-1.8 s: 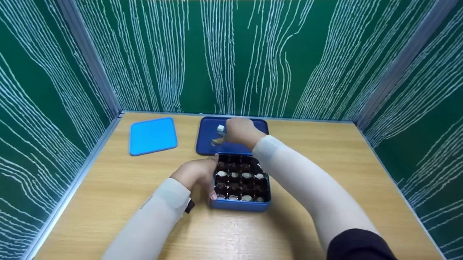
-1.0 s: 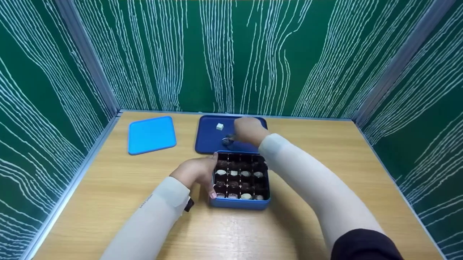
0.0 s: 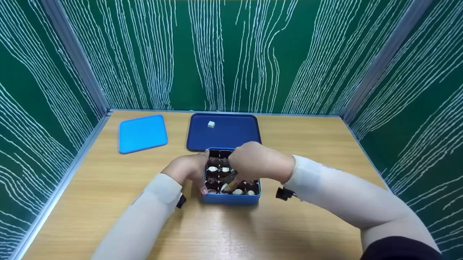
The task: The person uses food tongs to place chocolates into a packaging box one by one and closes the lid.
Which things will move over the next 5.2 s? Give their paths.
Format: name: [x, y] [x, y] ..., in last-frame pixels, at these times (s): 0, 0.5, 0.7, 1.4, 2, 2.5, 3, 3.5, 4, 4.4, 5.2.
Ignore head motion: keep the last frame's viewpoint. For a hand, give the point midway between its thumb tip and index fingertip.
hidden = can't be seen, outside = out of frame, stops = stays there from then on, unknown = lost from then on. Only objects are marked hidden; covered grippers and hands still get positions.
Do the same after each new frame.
metal food tongs: [234, 181] [225, 187] [226, 187] [224, 131] [219, 124] [220, 125] [232, 130] [244, 134] [232, 150] [218, 180] [210, 185]
white cube chocolate: [211, 124] [211, 124] [211, 124] [211, 124] [211, 124] [211, 123] [225, 133] [238, 137] [222, 156] [210, 185] [210, 189]
left hand: [218, 168] [218, 168] [218, 168] [217, 167] [217, 167] [218, 166] [217, 167] [217, 167] [218, 167] [218, 168] [219, 181]
right hand: [249, 179] [239, 181] [240, 183] [238, 133] [232, 124] [235, 125] [244, 128] [256, 133] [249, 149] [235, 170] [223, 184]

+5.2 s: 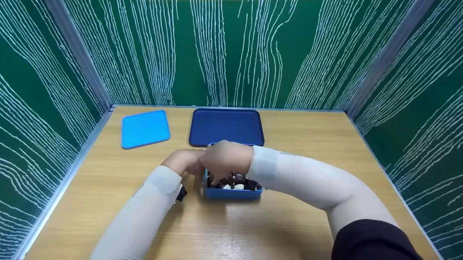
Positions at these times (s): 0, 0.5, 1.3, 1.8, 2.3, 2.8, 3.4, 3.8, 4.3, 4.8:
light blue square lid: [145, 129] [145, 129] [145, 129] [145, 129] [145, 129] [147, 127] [149, 120] [169, 101] [229, 117] [236, 148]
metal food tongs: [213, 180] [233, 168] [297, 131] [293, 137] [298, 138] stops
left hand: [221, 175] [218, 162] [219, 163] [215, 156] [167, 135] [155, 148] [152, 129] [168, 109] [212, 117] [219, 143]
right hand: [225, 178] [252, 164] [308, 134] [306, 143] [271, 145] [266, 150] [266, 151] [265, 143] [264, 119] [269, 139]

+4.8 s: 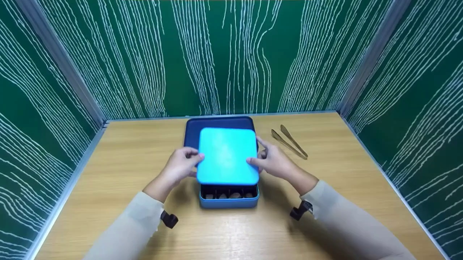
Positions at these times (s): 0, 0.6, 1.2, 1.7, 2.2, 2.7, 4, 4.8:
light blue square lid: [228, 157] [229, 174] stops
left hand: [212, 153] [214, 170] [214, 170] [214, 172] [217, 165] [218, 174] [213, 145] [213, 123]
right hand: [261, 146] [260, 162] [259, 162] [260, 163] [256, 167] unknown

